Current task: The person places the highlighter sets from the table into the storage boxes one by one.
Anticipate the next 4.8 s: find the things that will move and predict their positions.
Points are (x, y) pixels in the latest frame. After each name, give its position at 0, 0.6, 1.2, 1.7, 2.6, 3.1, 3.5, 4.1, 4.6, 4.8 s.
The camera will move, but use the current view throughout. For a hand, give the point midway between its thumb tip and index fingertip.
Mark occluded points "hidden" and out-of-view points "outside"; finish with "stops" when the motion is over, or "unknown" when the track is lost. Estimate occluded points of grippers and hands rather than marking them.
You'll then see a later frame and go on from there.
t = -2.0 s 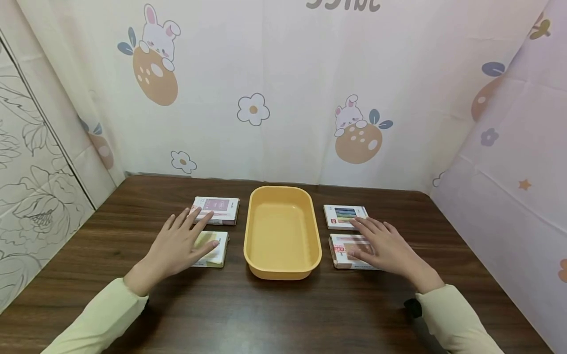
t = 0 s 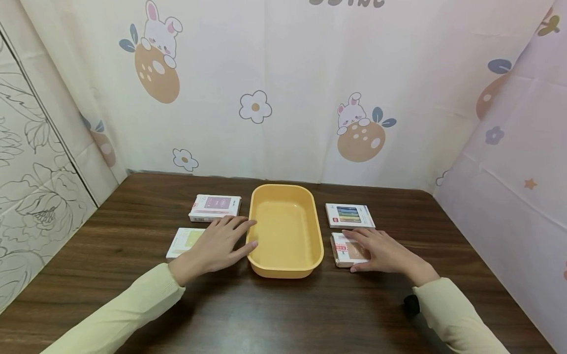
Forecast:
orange highlighter box: (360, 250) (360, 245) (361, 230) (352, 217) (318, 203) (300, 201) (291, 201) (284, 204) (282, 210) (282, 212)
right hand: (356, 252) (356, 249) (358, 233) (350, 220) (315, 205) (297, 203) (287, 203) (280, 206) (277, 213) (277, 214)

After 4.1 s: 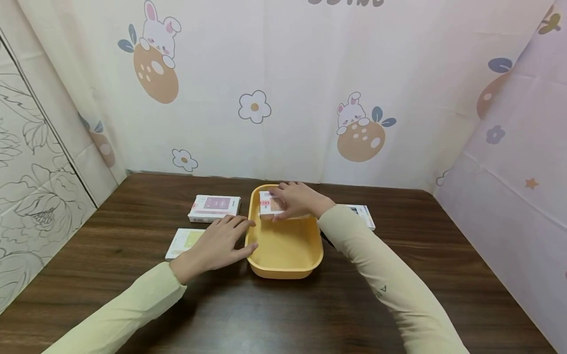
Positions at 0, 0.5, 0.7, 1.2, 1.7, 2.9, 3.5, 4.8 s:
right hand: (279, 207) (276, 213) (276, 214) (277, 216) (277, 217) (291, 201) (317, 198) (347, 215)

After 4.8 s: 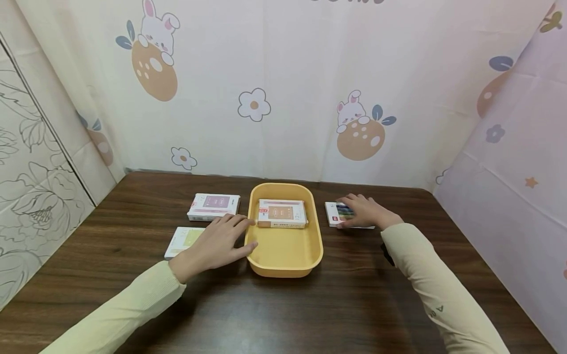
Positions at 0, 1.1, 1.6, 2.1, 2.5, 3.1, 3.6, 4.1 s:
multicolor highlighter box: (350, 214) (350, 215) (349, 213) (348, 207) (345, 200) (329, 200) (310, 202) (294, 203)
right hand: (347, 213) (347, 215) (346, 213) (344, 207) (341, 200) (325, 200) (305, 203) (288, 203)

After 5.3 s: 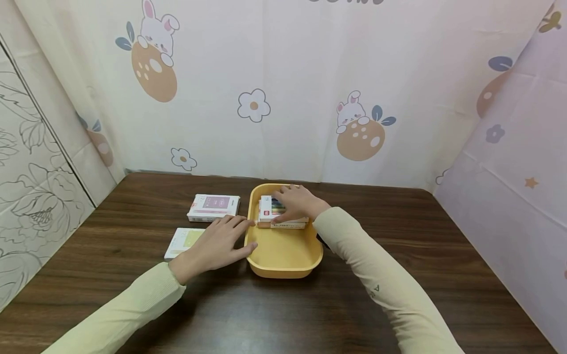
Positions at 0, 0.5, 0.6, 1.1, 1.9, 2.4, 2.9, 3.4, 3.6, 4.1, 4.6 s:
right hand: (279, 209) (278, 209) (278, 209) (283, 205) (303, 199) (316, 206) (319, 216) stops

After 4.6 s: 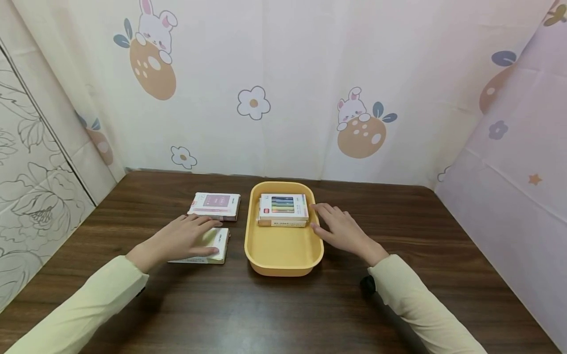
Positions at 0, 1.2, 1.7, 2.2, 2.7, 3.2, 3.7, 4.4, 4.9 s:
yellow highlighter box: (198, 245) (198, 245) (198, 244) (201, 237) (210, 230) (226, 227) (246, 227) (273, 224) (284, 225)
left hand: (226, 239) (222, 246) (223, 245) (224, 238) (233, 231) (250, 230) (271, 229) (297, 226) (307, 228)

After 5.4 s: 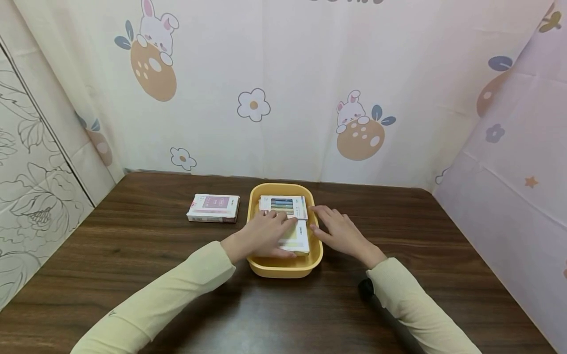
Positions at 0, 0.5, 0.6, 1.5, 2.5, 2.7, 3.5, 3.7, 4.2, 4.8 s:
left hand: (305, 238) (306, 242) (306, 243) (306, 243) (278, 211) (266, 205) (238, 207) (237, 207) stops

